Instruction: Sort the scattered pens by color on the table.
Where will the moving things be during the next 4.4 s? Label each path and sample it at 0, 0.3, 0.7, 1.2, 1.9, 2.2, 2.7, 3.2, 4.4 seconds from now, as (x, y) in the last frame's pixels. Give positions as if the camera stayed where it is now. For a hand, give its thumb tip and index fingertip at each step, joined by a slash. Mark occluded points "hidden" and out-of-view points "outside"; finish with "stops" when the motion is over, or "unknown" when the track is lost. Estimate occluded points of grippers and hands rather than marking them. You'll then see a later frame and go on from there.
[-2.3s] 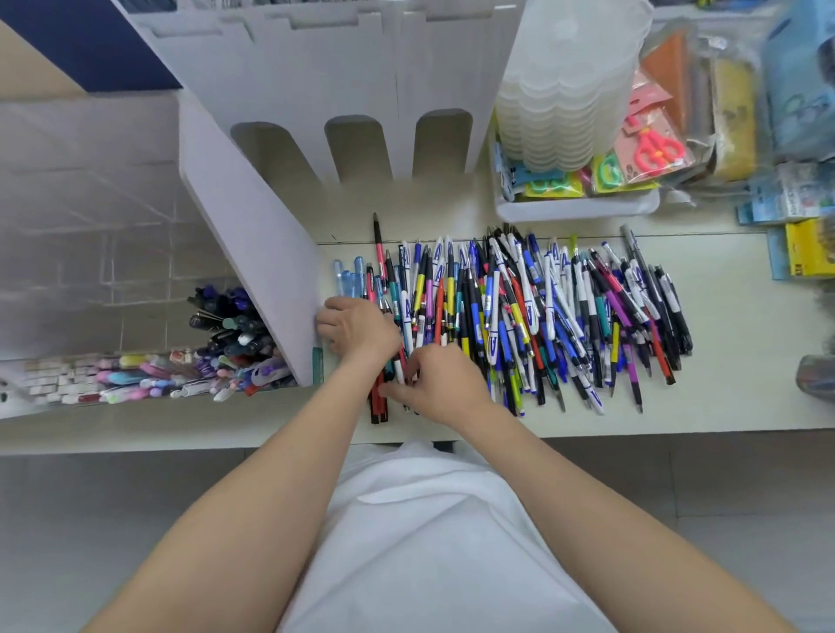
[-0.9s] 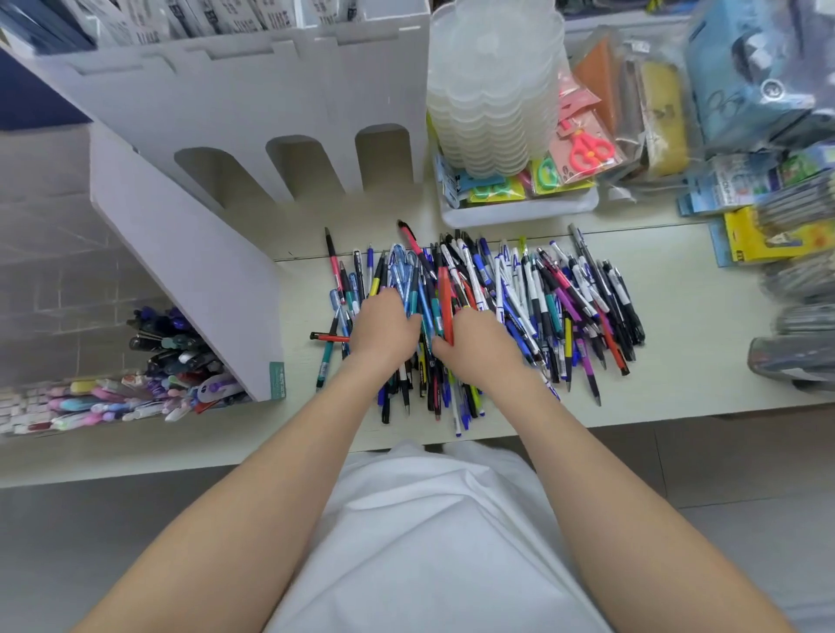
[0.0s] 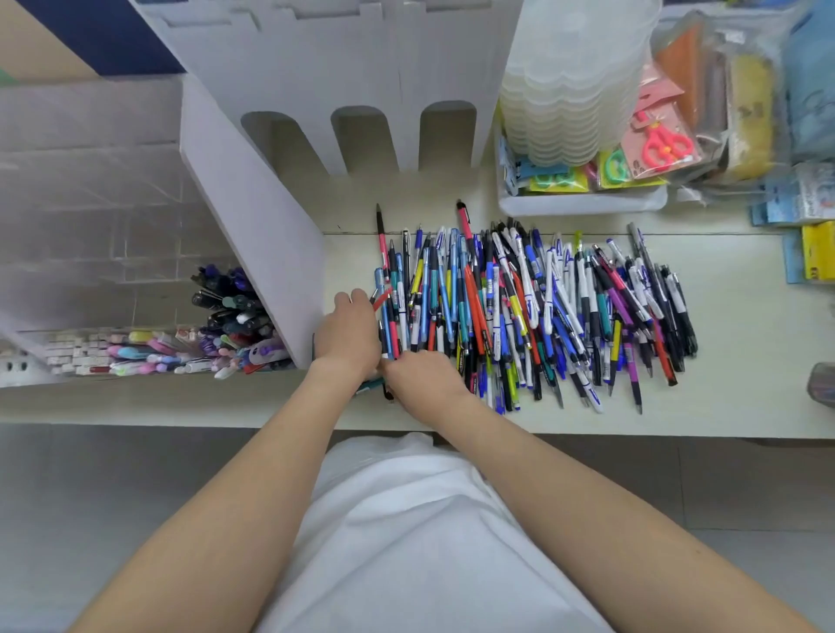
bunch of assorted pens: hidden (367, 311) (370, 301) (357, 257) (362, 259) (368, 254) (373, 288) (377, 298) (432, 271)
red pen: (380, 301) (370, 309) (373, 298) (360, 254) (366, 251) (368, 241) (374, 271) (372, 276) (415, 257)
pink and black pen: (381, 235) (381, 235) (381, 235) (381, 235) (382, 238) (373, 226) (418, 290) (386, 324) hidden
left hand: (357, 335)/(359, 312) (385, 331)/(357, 314) (376, 323)/(359, 302) (363, 274)/(350, 258) (364, 298)/(352, 278) (375, 273)/(357, 266) (370, 319)/(356, 298) (360, 321)/(360, 302) (446, 287)/(417, 281)
right hand: (404, 374)/(386, 361) (421, 381)/(423, 380) (465, 310)/(485, 335) (413, 251)/(414, 252) (378, 248)/(398, 237) (365, 240)/(387, 246) (413, 307)/(424, 312) (379, 369)/(384, 349) (482, 377)/(476, 370)

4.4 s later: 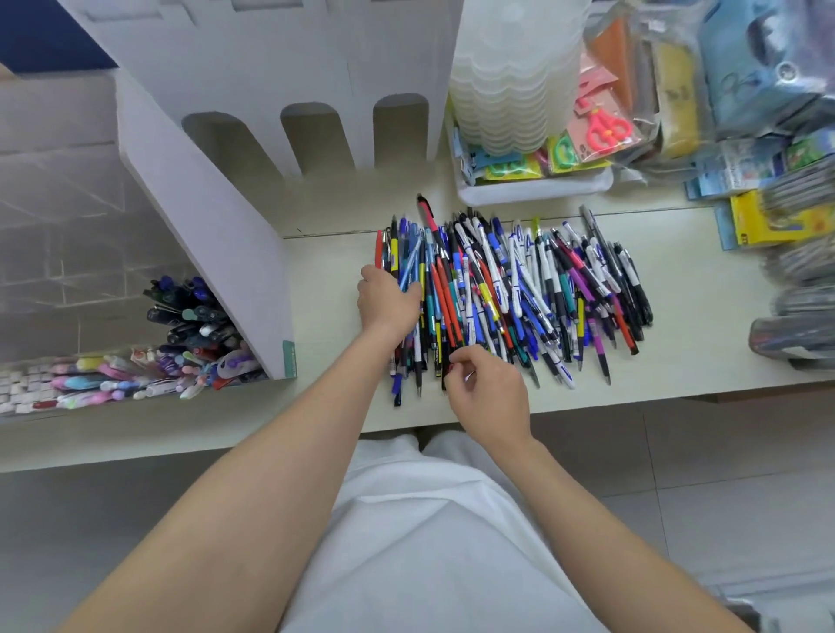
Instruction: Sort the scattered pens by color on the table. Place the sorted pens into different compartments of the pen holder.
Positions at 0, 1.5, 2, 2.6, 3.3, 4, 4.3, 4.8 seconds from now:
bunch of assorted pens: (398, 268) (451, 283) (391, 314) (168, 365) (123, 402) outside outside outside
red pen: (380, 255) hidden hidden hidden hidden hidden hidden outside
light blue translucent pens: (410, 265) (481, 272) (410, 291) (154, 325) (144, 374) outside outside (15, 435)
blue pen: hidden hidden (482, 289) (198, 425) hidden hidden hidden hidden
white pen with blue clip: hidden hidden hidden hidden (117, 385) outside outside outside
left hand: (414, 282)/(384, 279) (480, 299)/(474, 291) (420, 352)/(401, 341) (199, 402)/(209, 383) (169, 426)/(160, 383) outside/(4, 380) outside outside
right hand: (458, 367)/(451, 361) (511, 293)/(472, 294) (523, 253)/(520, 248) (190, 342)/(183, 316) (177, 288)/(129, 303) outside (18, 296)/outside outside

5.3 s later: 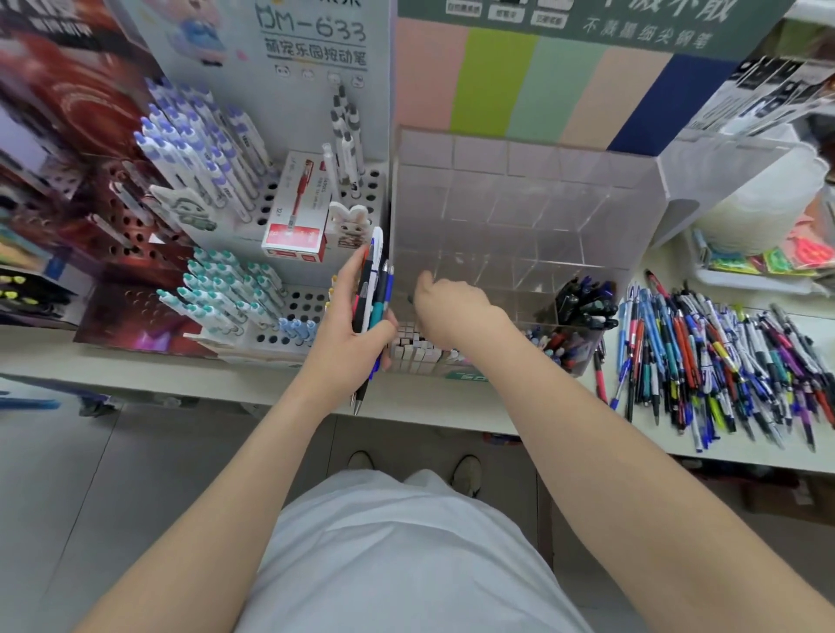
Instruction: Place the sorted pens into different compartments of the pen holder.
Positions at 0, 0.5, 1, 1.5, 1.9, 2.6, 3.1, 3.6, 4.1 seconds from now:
bunch of assorted pens: (372, 307) (383, 304) (405, 302) (474, 294) (481, 300) (472, 279) (468, 273) (457, 255) (433, 263)
red pen: hidden hidden hidden (458, 239) (487, 246) hidden hidden (433, 207) (421, 201)
light blue translucent pens: (463, 332) (438, 306) (429, 293) (418, 276) (418, 276) (418, 276) (418, 276) hidden hidden
pair of teal and black pens: hidden hidden hidden hidden (497, 318) (497, 293) (495, 292) (531, 203) (446, 140)
blue pen: hidden (395, 324) (418, 308) (493, 308) (490, 314) hidden hidden (474, 258) (450, 270)
white pen with blue clip: (374, 268) (385, 264) (398, 255) (473, 280) (473, 299) (462, 269) (463, 270) (453, 255) (425, 267)
left hand: (387, 323)/(370, 244) (402, 324)/(394, 252) (431, 312)/(422, 263) (509, 294)/(505, 251) (518, 287)/(510, 279) (492, 238)/(497, 241) (500, 256)/(478, 221) (483, 231)/(474, 212) (462, 255)/(460, 225)
right hand: (435, 312)/(433, 285) (457, 317)/(438, 277) (493, 288)/(482, 289) (487, 332)/(459, 309) (531, 277)/(506, 267) (513, 310)/(518, 286) (513, 312)/(505, 268) (555, 239)/(561, 208) (471, 143)/(471, 140)

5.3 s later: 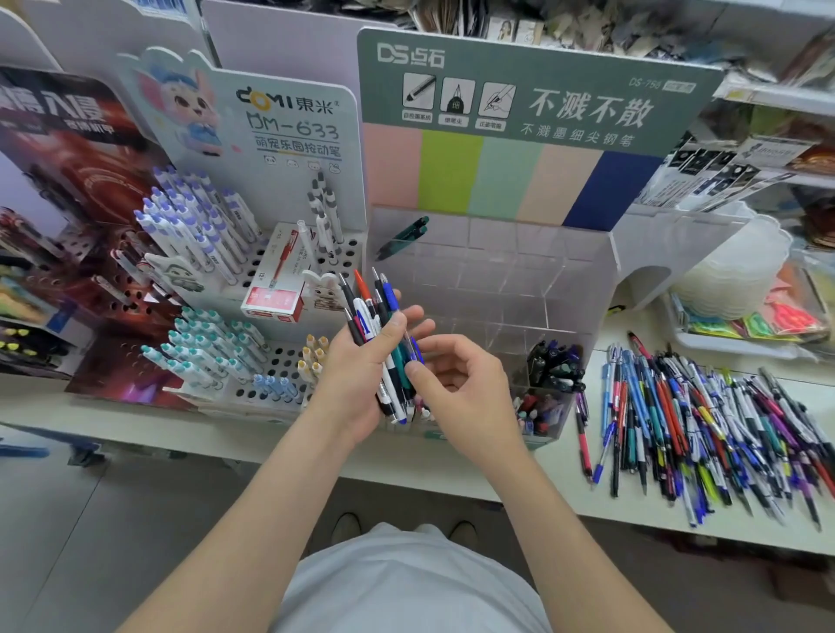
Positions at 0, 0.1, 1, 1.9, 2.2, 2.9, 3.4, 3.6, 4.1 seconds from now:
bunch of assorted pens: (382, 345) (382, 350) (363, 325) (382, 317) (390, 311) (393, 338) (407, 356) (423, 365) (376, 324)
red pen: (365, 298) (365, 301) (346, 296) (384, 285) (387, 276) (391, 316) (405, 333) hidden hidden
pair of teal and black pens: (398, 355) (397, 354) (497, 275) (413, 231) stops
white pen with black grip: hidden hidden hidden (400, 359) (406, 347) (419, 354) (479, 335) (441, 385) (400, 351)
white pen with black grip: hidden hidden hidden hidden hidden (398, 380) (406, 391) (418, 411) (394, 356)
blue pen: (401, 324) (402, 325) (378, 314) (398, 306) (405, 298) (411, 329) (421, 356) (415, 350) (397, 334)
white pen with blue clip: (377, 352) (377, 359) (354, 330) (372, 319) (382, 316) (383, 332) (397, 339) hidden hidden
left hand: (399, 321)/(405, 305) (398, 325)/(414, 324) (378, 302)/(378, 281) (400, 291)/(388, 257) (408, 288)/(404, 272) (409, 315)/(400, 285) (420, 327)/(441, 322) (435, 316)/(469, 345) (380, 283)/(389, 312)
right hand: (411, 367)/(415, 351) (407, 371)/(412, 354) (525, 282)/(517, 274) (458, 273)/(458, 280) (423, 334)/(427, 333) (436, 375)/(441, 358) (537, 309)/(520, 314) (457, 312)/(447, 317) (413, 377)/(432, 358)

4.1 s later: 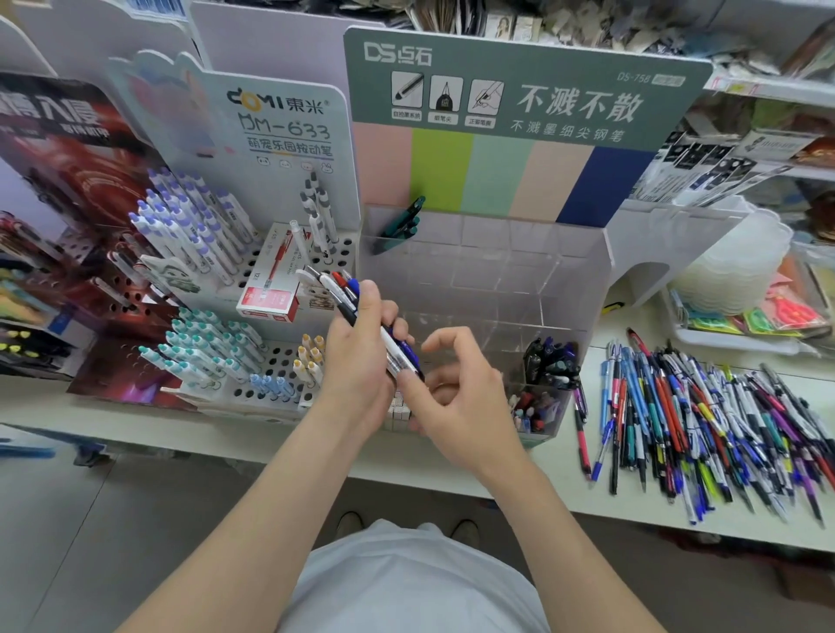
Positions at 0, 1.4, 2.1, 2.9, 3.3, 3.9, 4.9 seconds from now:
bunch of assorted pens: (368, 324) (399, 338) (417, 364) (409, 335) (372, 343) (371, 356) hidden
red pen: hidden (400, 336) (404, 334) (409, 330) (375, 340) (374, 348) (411, 358)
white pen with black grip: (391, 350) (474, 222) (450, 229) stops
white pen with black grip: (386, 355) (474, 234) (446, 242) stops
pink and black pen: hidden (396, 297) (439, 323) (492, 249) stops
blue pen: (389, 333) (408, 337) (420, 378) (419, 329) (443, 316) (393, 307) (393, 307)
white pen with blue clip: hidden (390, 348) (407, 374) (398, 348) (367, 353) (368, 365) (437, 314)
left hand: (371, 282)/(381, 311) (400, 301)/(415, 295) (427, 321)/(450, 304) (414, 320)/(417, 298) (375, 324)/(379, 305) (364, 331)/(380, 323) (411, 354)/(425, 347)
right hand: (404, 376)/(423, 357) (491, 213)/(488, 210) (449, 296)/(440, 307) (506, 271)/(509, 264) (464, 317)/(457, 309) (409, 348)/(415, 353) (451, 367)/(456, 360)

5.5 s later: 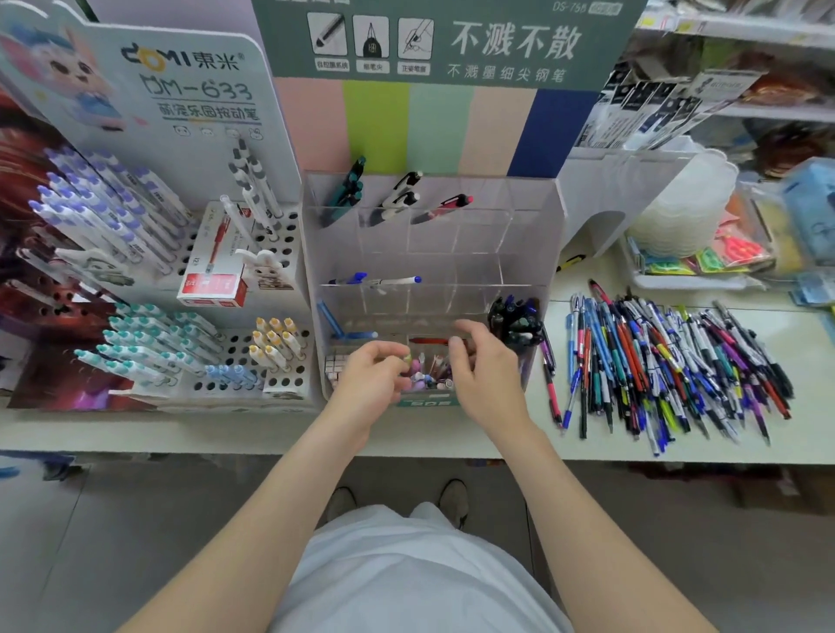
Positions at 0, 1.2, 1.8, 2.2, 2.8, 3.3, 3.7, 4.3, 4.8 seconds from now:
yellow and black pen: (570, 262) (570, 262) (570, 262) (563, 266) (572, 364) (553, 358) hidden hidden hidden
purple and black pen: (547, 350) (559, 323) (557, 334) (558, 335) (565, 331) (549, 330) (547, 328) (547, 332) hidden
pink and black pen: (553, 398) (569, 390) (568, 385) (564, 390) hidden hidden hidden hidden (543, 385)
left hand: (399, 365)/(410, 354) (537, 377)/(552, 337) (533, 372)/(536, 333) (551, 365)/(539, 327) (550, 347)/(550, 322) (554, 366)/(535, 336) (552, 353)/(533, 342) (549, 354)/(533, 342) (544, 331)/(545, 299)
right hand: (457, 339)/(455, 325) (587, 414)/(585, 394) (594, 318)/(587, 310) (584, 280)/(564, 264) (571, 313)/(583, 304) (562, 324)/(566, 309) (585, 342)/(582, 336) (576, 368)/(567, 355) (574, 429)/(595, 411)

